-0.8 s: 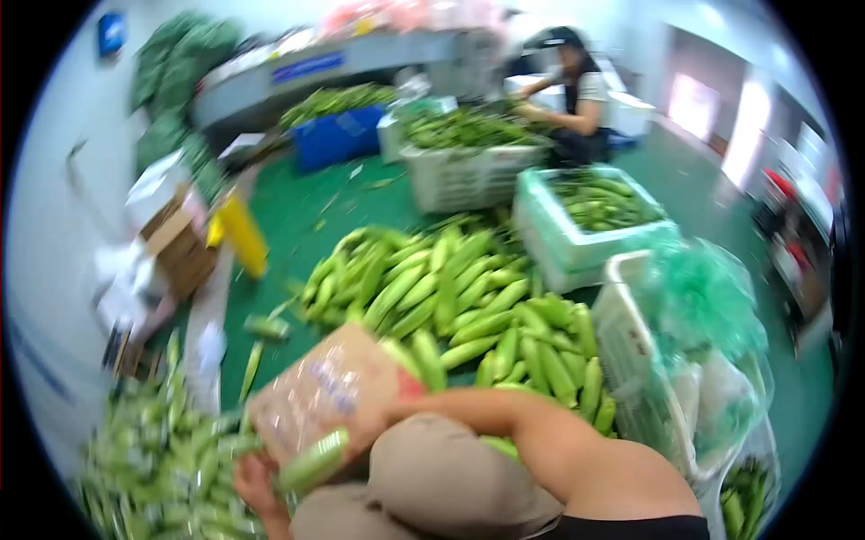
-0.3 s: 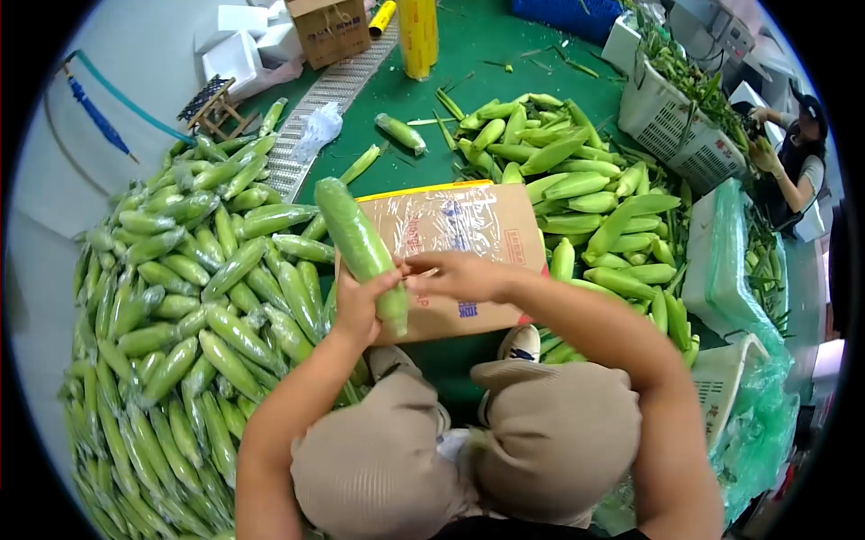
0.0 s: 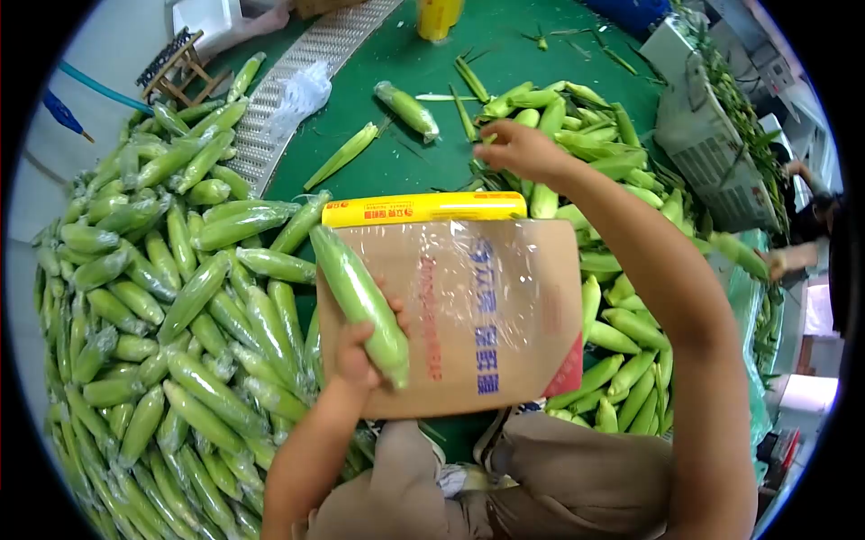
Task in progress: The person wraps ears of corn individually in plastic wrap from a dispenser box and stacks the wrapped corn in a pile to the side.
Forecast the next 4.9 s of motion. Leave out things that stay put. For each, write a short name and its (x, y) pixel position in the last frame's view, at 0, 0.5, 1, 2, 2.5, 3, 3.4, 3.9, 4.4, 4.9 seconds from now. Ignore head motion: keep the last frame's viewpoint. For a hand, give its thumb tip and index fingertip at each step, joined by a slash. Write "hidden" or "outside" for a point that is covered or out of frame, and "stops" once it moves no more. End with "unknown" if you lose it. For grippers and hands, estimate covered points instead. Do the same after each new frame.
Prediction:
plastic-wrapped ear of corn: (359, 302) (357, 294) (302, 307) hidden hidden hidden hidden hidden hidden hidden
plastic-wrapped ear of corn: (407, 111) (402, 100) (365, 171) hidden hidden hidden hidden hidden hidden hidden
ear of corn in green husk: (588, 305) (588, 305) (588, 305) (588, 305) (588, 305) (585, 310) (650, 314) (421, 289) (483, 284) (454, 291)
sheet of clear plastic wrap: (446, 273) (446, 273) (446, 273) (446, 273) (446, 273) (446, 273) (446, 273) (446, 273) (454, 265) (455, 244)
left hand: (367, 327)/(377, 277) (371, 340)/(388, 284) (283, 345)/(325, 250) (342, 413)/(340, 379) (444, 388)/(444, 349) (438, 391)/(445, 357) (430, 401)/(434, 368) (441, 400)/(446, 369) (442, 307)/(459, 256) (434, 312)/(449, 261)
right hand: (473, 149)/(482, 139) (400, 127)/(423, 110) (415, 232)/(405, 163) (599, 439)/(606, 417) (625, 368)/(638, 349) (564, 321)/(582, 328) (618, 327)/(631, 331) (471, 299)/(441, 263) (524, 342)/(516, 315) (457, 306)/(470, 284)

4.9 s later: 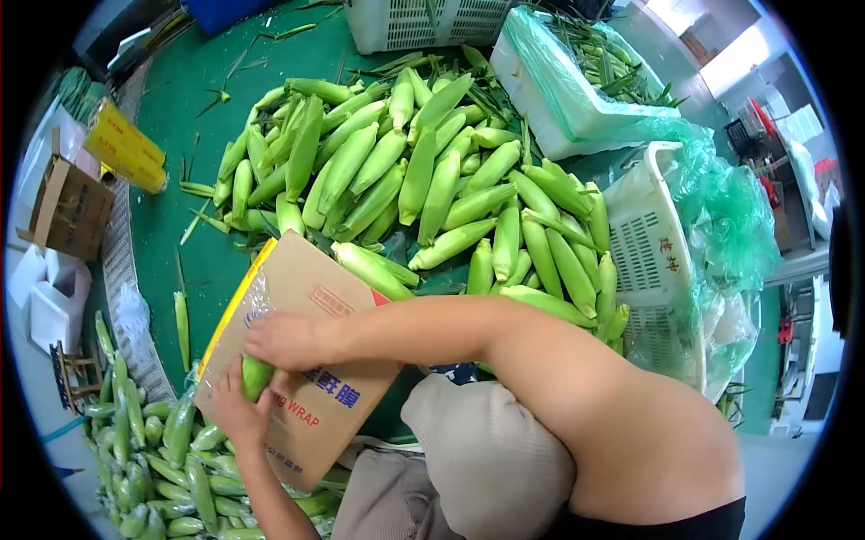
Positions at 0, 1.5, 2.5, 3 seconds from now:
ear of corn in green husk: (257, 367) (290, 407) (261, 394) hidden
sheet of clear plastic wrap: (257, 324) (253, 370) (257, 347) (262, 342)
left hand: (266, 388)/(233, 356) (273, 435)/(265, 418) (260, 401)/(240, 395) (263, 397)/(255, 390)
right hand: (269, 373)/(260, 353) (328, 409)/(278, 382) (293, 404)/(264, 373) (304, 415)/(259, 394)

